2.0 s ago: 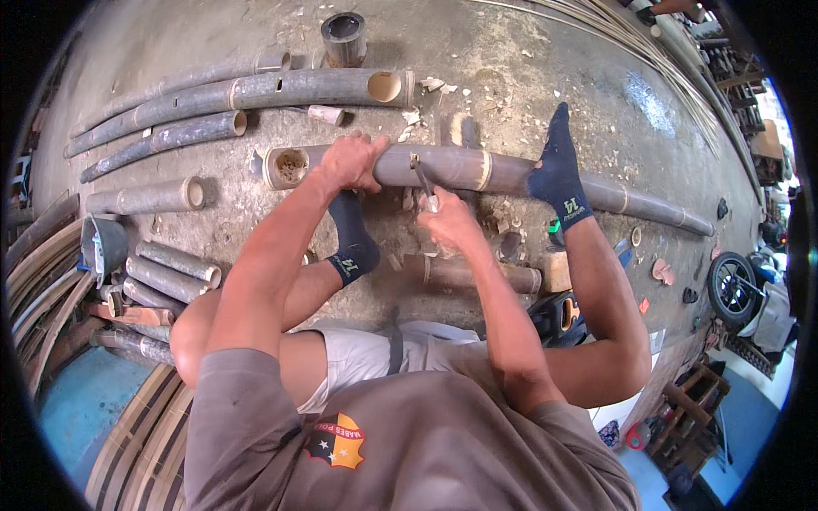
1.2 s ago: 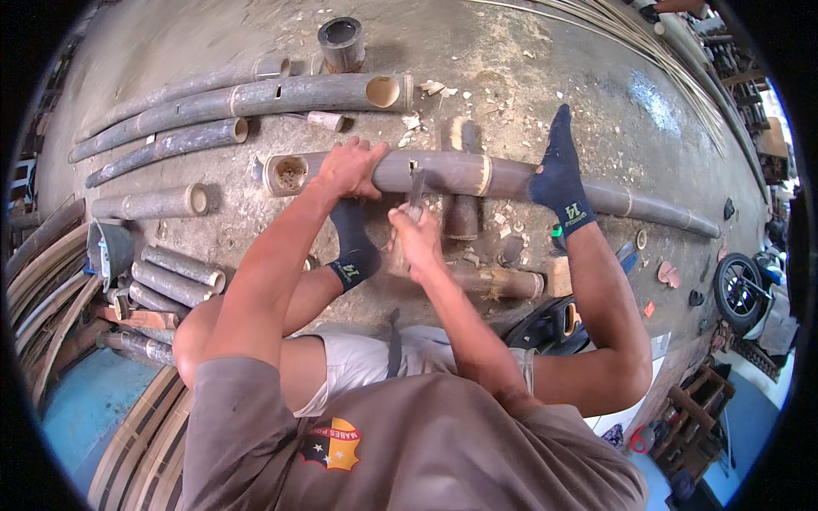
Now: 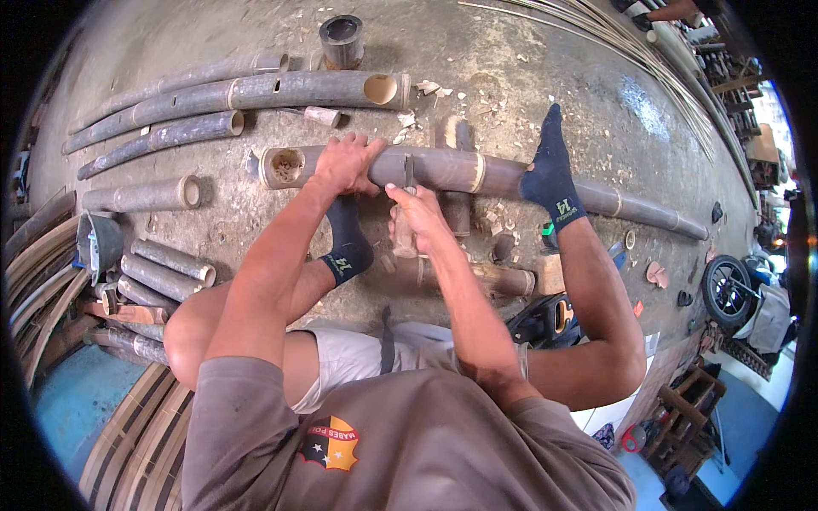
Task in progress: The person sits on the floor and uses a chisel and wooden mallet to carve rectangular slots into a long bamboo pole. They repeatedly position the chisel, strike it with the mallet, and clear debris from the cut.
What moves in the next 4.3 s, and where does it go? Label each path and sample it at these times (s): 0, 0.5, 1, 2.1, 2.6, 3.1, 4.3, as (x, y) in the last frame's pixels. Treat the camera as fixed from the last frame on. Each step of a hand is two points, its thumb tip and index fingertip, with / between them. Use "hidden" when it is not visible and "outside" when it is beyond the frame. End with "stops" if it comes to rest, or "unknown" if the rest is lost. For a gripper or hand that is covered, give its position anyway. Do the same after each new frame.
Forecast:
long bamboo pole with slots: (470, 172) (471, 174) (472, 173) (493, 174) (442, 169) (416, 161) (442, 166)
wooden-handled chisel: (406, 211) (416, 206) (451, 273) (450, 299) (453, 289) (457, 273) (306, 4)
worn bamboo mallet: (479, 277) (479, 277) (479, 277) (479, 277) (479, 277) (479, 277) (459, 252)
left hand: (371, 192)/(380, 145) (372, 195)/(383, 144) (401, 176)/(383, 140) (400, 188)/(422, 141) (353, 185)/(366, 134) (380, 180)/(389, 138) outside/(318, 0)
right hand: (386, 188)/(393, 196) (396, 200)/(412, 195) (447, 248)/(443, 249) (447, 273)/(440, 275) (445, 269)/(449, 260) (439, 278)/(456, 255) (456, 293)/(470, 260)

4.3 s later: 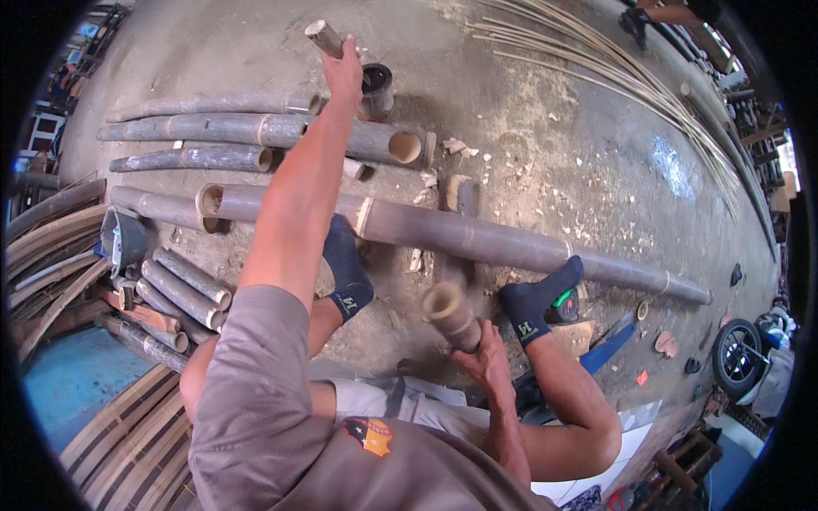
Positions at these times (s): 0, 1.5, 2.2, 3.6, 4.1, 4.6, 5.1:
wooden-handled chisel: (332, 47) (531, 240) (525, 212) (515, 209) (477, 173) (535, 301) (422, 188)
worn bamboo mallet: (458, 323) (624, 341) (592, 303) (592, 278) (628, 313) (661, 321) (612, 291)
left hand: (352, 38)/(345, 43) (533, 256)/(524, 229) (535, 226)/(515, 213) (527, 231)/(511, 210) (496, 186)/(480, 178) (529, 314)/(541, 286) (448, 189)/(440, 192)
right hand: (455, 353)/(474, 322) (574, 397)/(588, 358) (591, 279)/(614, 265) (571, 313)/(621, 266) (595, 347)/(647, 317) (591, 350)/(644, 337) (557, 341)/(609, 308)

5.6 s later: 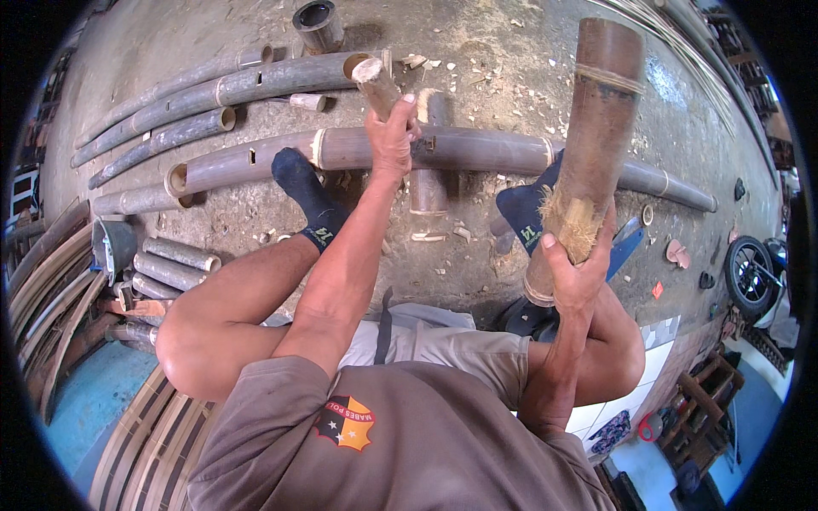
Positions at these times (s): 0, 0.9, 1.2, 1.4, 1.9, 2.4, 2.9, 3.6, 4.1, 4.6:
wooden-handled chisel: (385, 100) (409, 92) (406, 92) (400, 88) (407, 91) (390, 104) (510, 139) (502, 129) (496, 120) (468, 86)
worn bamboo mallet: (591, 172) (569, 59) (450, 54) (548, 10) (444, 70) (485, 60) (631, 175) (622, 166) (630, 157) (577, 84)
left hand: (410, 95)/(405, 102) (435, 97)/(427, 100) (431, 95)/(424, 98) (426, 90)/(420, 98) (431, 93)/(428, 97) (414, 100)/(410, 103) (531, 154)/(515, 129) (513, 143)/(490, 124) (508, 132)/(484, 117) (486, 92)/(464, 90)
right hand: (547, 237)/(602, 191) (501, 22)/outside (468, 78)/(481, 38) outside (464, 100)/(469, 44) (502, 124)/(509, 37) (589, 235)/(635, 187) (588, 230)/(628, 192) (597, 223)/(634, 184) (585, 102)/(614, 70)

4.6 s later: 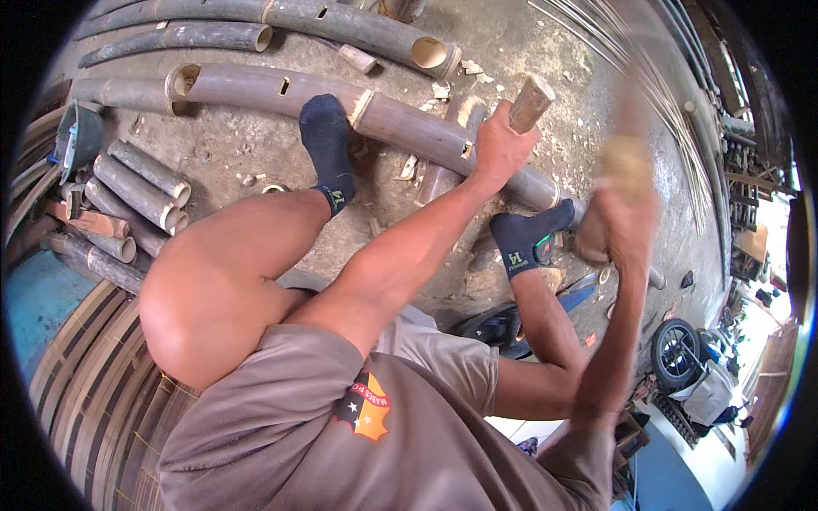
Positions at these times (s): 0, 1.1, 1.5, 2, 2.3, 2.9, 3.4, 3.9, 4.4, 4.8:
wooden-handled chisel: (521, 118) (542, 157) (533, 143) (534, 135) (520, 106) (509, 101) (509, 105) (511, 107) (527, 151) (505, 106)
worn bamboo mallet: (622, 166) (685, 151) (684, 142) (704, 162) (720, 152) (607, 95) (623, 88) (635, 95) (600, 122) (659, 163)
left hand: (537, 130)/(515, 118) (548, 171)/(534, 152) (540, 159)/(523, 140) (540, 149)/(523, 134) (531, 118)/(511, 109) (526, 119)/(505, 107) (524, 126)/(506, 116) (519, 126)/(497, 109) (524, 153)/(511, 134) (518, 123)/(505, 115)
right hand: (624, 184)/(653, 168) (680, 170)/(690, 153) (669, 174)/(688, 156) (693, 180)/(712, 160) (691, 137)/(711, 119) (617, 120)/(628, 93) (623, 115)/(639, 94) (607, 131)/(618, 108) (602, 167)/(623, 123) (653, 197)/(670, 155)

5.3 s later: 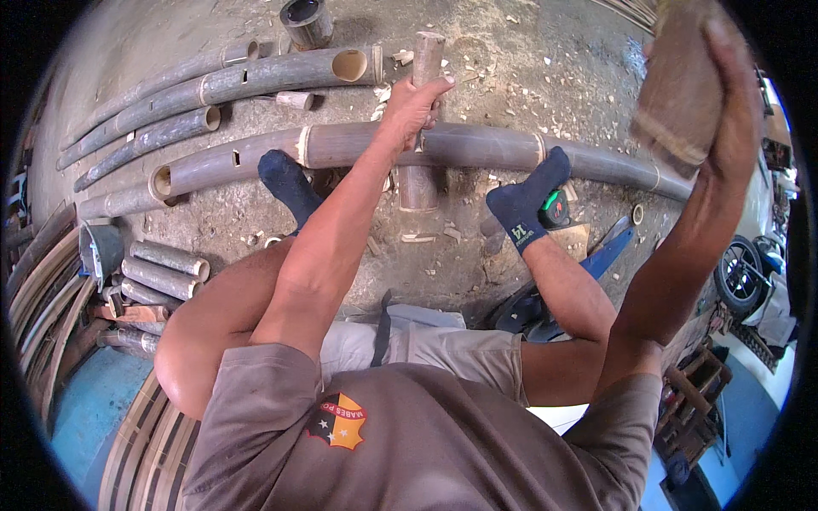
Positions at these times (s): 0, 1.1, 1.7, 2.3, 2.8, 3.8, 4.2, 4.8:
long bamboo pole with slots: (432, 143) (432, 143) (432, 143) (432, 143) (432, 143) (432, 143) (413, 131) (413, 137)
wooden-handled chisel: (424, 79) (412, 78) (388, 77) (410, 97) (469, 102) (508, 196) (423, 195) (422, 185)
worn bamboo mallet: (680, 77) (541, 106) (552, 101) (469, 68) (572, 118) (406, 254) stops
left hand: (453, 82)/(439, 89) (430, 81)/(417, 85) (411, 66)/(401, 76) (434, 94)/(415, 88) (476, 120)/(460, 101) (496, 214)/(512, 158) (370, 166)/(380, 118) (370, 167)/(379, 120)
right hand: (714, 60)/outside (538, 134)/(553, 70) (543, 116)/(561, 61) (481, 76)/(488, 25) (571, 158)/(589, 110) (534, 167)/(516, 146) (407, 194)/(414, 184) (414, 183)/(423, 174)

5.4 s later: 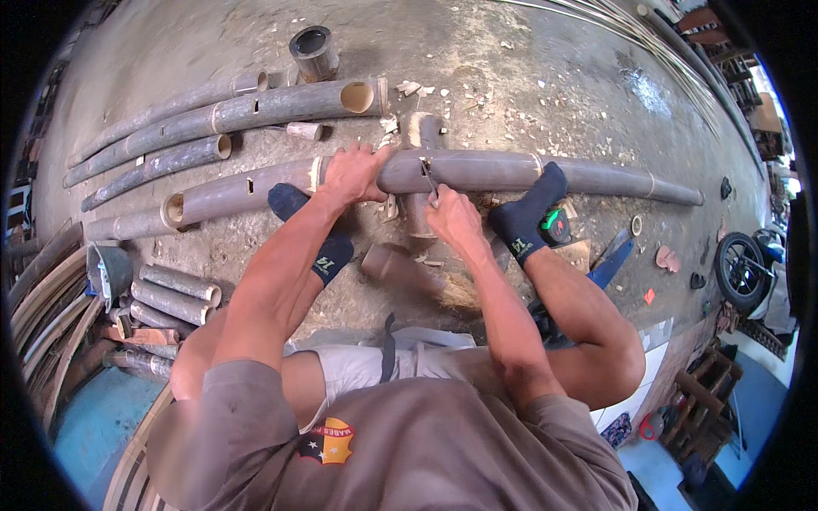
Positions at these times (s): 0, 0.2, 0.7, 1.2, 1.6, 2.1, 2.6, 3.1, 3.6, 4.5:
long bamboo pole with slots: (414, 171) (419, 168) (419, 168) (416, 166) (412, 170) (417, 168) (412, 169) (398, 167) (425, 146) (350, 160)
wooden-handled chisel: (437, 202) (434, 205) (432, 204) (439, 196) (433, 218) (445, 251) (442, 207) (460, 258) (463, 239) (475, 243)
left hand: (380, 198)/(388, 151) (383, 198)/(392, 151) (383, 198)/(391, 149) (384, 197)/(390, 149) (396, 197)/(424, 150) (401, 196)/(399, 149) (398, 196)/(393, 149) (455, 191)/(467, 146) (372, 172)/(395, 122) (401, 188)/(417, 138)
right hand: (425, 206)/(433, 202) (415, 202)/(419, 201) (411, 197)/(415, 198) (423, 201)/(433, 201) (418, 187)/(419, 195) (433, 228)/(435, 229) (427, 211)/(442, 206) (444, 256)/(460, 255) (450, 237)/(467, 234) (419, 227)/(451, 205)

